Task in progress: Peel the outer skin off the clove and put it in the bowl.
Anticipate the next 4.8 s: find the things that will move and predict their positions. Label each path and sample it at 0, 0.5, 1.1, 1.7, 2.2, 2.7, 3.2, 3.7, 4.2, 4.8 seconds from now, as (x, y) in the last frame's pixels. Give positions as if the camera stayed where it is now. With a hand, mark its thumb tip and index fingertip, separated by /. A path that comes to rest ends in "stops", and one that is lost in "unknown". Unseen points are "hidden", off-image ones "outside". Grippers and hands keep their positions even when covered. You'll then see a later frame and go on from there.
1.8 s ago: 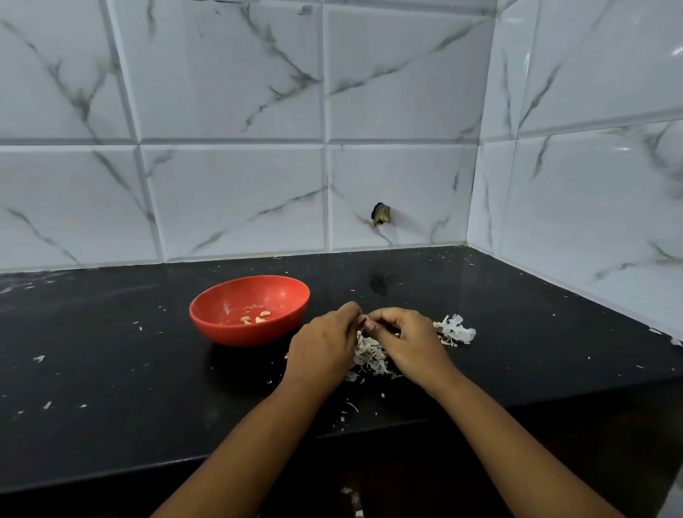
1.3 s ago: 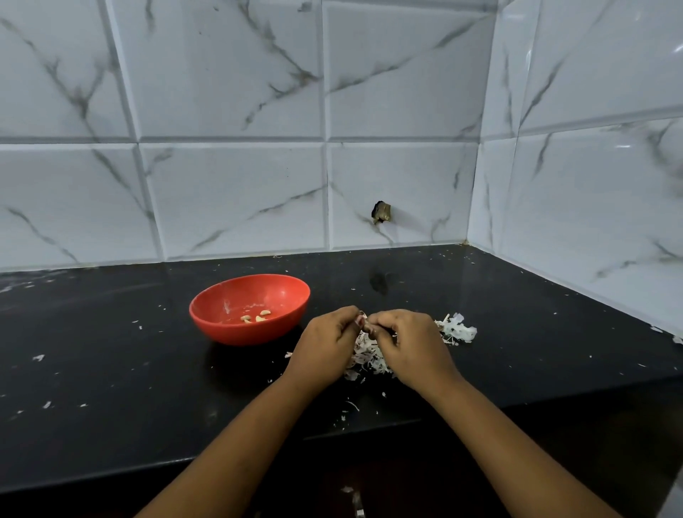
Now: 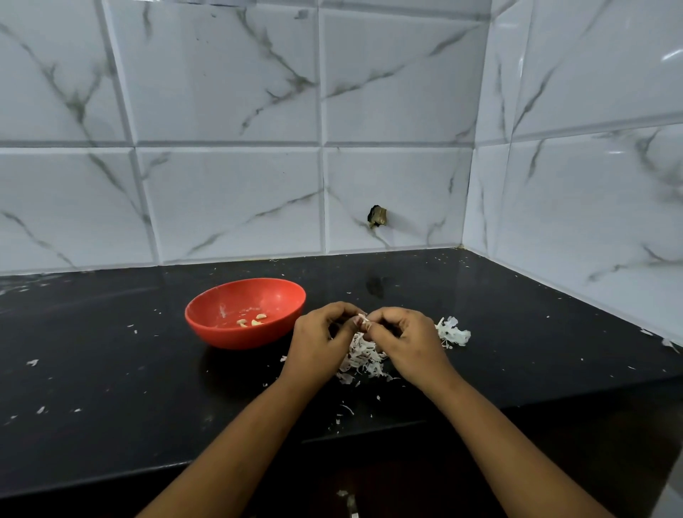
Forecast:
small garlic clove: (362, 319) (351, 316) (345, 314) (330, 295) (259, 317) hidden hidden hidden hidden hidden
small garlic clove: hidden hidden hidden hidden hidden hidden (328, 344) (351, 324) (360, 313) (360, 319)
left hand: (358, 319)/(367, 317) (347, 314)/(356, 317) (341, 317)/(346, 306) (330, 296)/(338, 281) (252, 315)/(261, 309) (259, 308)/(255, 297) (286, 360)/(284, 337) (340, 343)/(335, 339) (357, 313)/(364, 305) (353, 316)/(358, 313)
right hand: (362, 321)/(358, 330) (381, 315)/(370, 331) (350, 317)/(341, 302) (340, 295)/(336, 290) (355, 350)/(347, 350) (335, 329)/(320, 324) (332, 336)/(319, 343) (347, 322)/(340, 323) (363, 317)/(360, 300) (365, 323)/(363, 310)

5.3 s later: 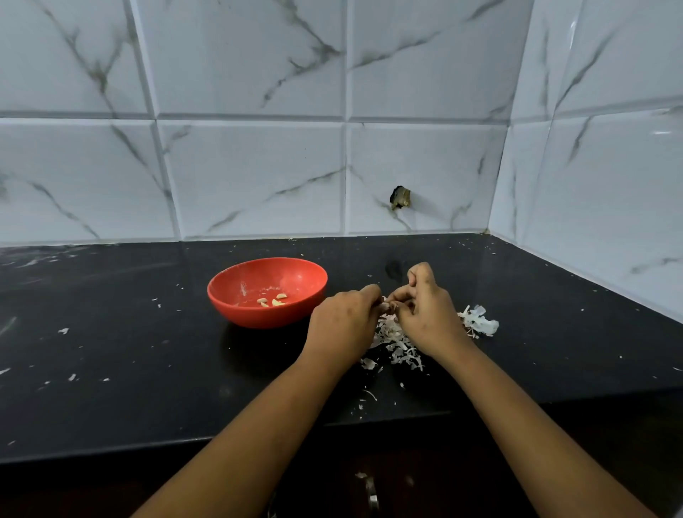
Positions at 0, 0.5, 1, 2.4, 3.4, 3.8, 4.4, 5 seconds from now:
small garlic clove: (386, 305) (384, 300) (386, 304) (385, 314) (396, 294) (389, 300) (386, 303) (384, 308)
left hand: (387, 299)/(375, 300) (376, 294)/(388, 307) (381, 305)/(380, 301) (379, 310)/(386, 302) (380, 310)/(382, 305) (384, 300)/(386, 292) stops
right hand: (403, 300)/(408, 285) (397, 299)/(410, 282) (390, 303)/(386, 296) (387, 320)/(382, 317) (395, 296)/(396, 293) (386, 308)/(389, 300) (389, 307)/(392, 304) (386, 315)/(384, 306)

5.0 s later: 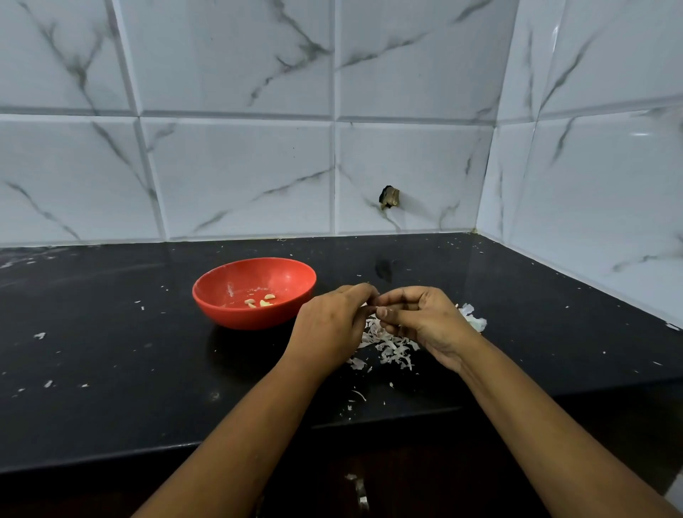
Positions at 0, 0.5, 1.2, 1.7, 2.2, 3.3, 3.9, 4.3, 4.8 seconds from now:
small garlic clove: (372, 308) (372, 302) (385, 288) (373, 297) (372, 303) (370, 301) (373, 296) (286, 255) hidden
left hand: (369, 303)/(377, 295) (366, 295)/(371, 292) (362, 297)/(369, 289) (366, 295)/(369, 291) (363, 298)/(373, 292) (373, 296)/(363, 304) (367, 290)/(359, 315) (277, 252)/(279, 262) (266, 281)/(268, 277)
right hand: (374, 314)/(372, 305) (372, 307)/(369, 298) (385, 292)/(379, 283) (373, 303)/(367, 298) (371, 305)/(367, 304) (370, 301)/(368, 298) (379, 297)/(393, 287) (382, 320)/(375, 310) (408, 311)/(393, 316)

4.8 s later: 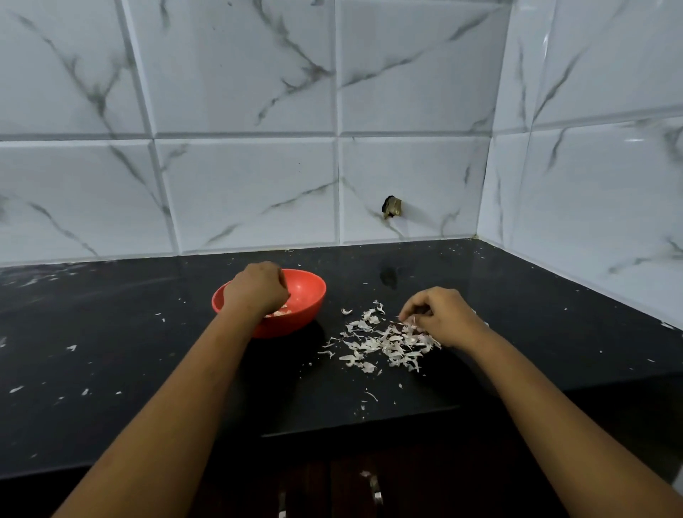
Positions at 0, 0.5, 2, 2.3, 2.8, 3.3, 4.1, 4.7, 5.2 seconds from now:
small garlic clove: hidden (402, 311) (375, 310) (372, 318) (373, 313) (373, 310) (374, 308) (367, 311) (368, 309)
left hand: (279, 292)/(281, 288) (375, 342)/(362, 315) (371, 313)/(373, 314) (369, 318)/(372, 320) (368, 314)/(369, 319) (367, 308)/(374, 302) (374, 305)/(368, 311) (367, 309)/(367, 330) (368, 307)/(372, 327)
right hand: (413, 317)/(399, 322) (408, 318)/(395, 309) (377, 318)/(384, 306) (379, 323)/(390, 314) (387, 315)/(384, 317) (371, 312)/(383, 298) (375, 314)/(369, 321) (371, 316)/(374, 324) (394, 305)/(389, 313)

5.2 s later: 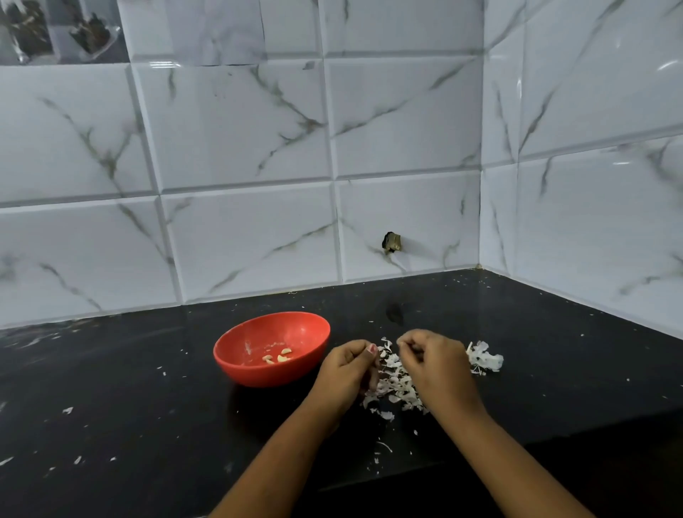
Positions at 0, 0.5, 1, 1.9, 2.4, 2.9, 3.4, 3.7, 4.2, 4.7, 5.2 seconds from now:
small garlic clove: (375, 348) (375, 352) (384, 354) (385, 353) (385, 352) (381, 354) (385, 339) (386, 343) (382, 347) stops
left hand: (374, 346)/(380, 368) (376, 351)/(383, 357) (382, 354)/(387, 359) (383, 354)/(389, 359) (384, 353)/(392, 358) (380, 359)/(381, 368) (376, 354)/(379, 363) (389, 345)/(388, 344) (380, 346)/(380, 344) (380, 350)/(384, 350) (378, 348)/(382, 351)
right hand: (401, 343)/(397, 351) (386, 359)/(365, 342) (388, 353)/(380, 346) (389, 352)/(382, 346) (389, 351)/(381, 347) (385, 355)/(376, 350) (384, 341)/(381, 333) (385, 347)/(384, 341) (388, 349)/(383, 340) (386, 357)/(383, 349) (383, 351)/(382, 343)

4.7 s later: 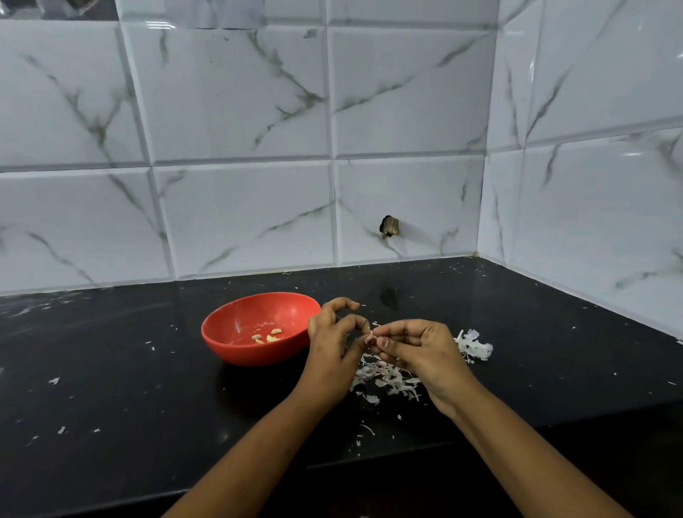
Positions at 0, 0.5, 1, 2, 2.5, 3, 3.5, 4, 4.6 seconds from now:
left hand: (369, 335)/(372, 335) (367, 333)/(371, 336) (369, 339)/(373, 324) (368, 332)/(367, 353) (369, 333)/(370, 355) (367, 333)/(373, 339) (368, 334)/(370, 342) (371, 338)/(380, 351) (368, 334)/(372, 342)
right hand: (375, 342)/(371, 334) (372, 336)/(371, 328) (384, 328)/(378, 321) (373, 340)/(378, 361) (381, 330)/(374, 340) (382, 339)/(369, 327) (374, 338)/(369, 336) (376, 339)/(383, 347) (368, 343)/(358, 323)

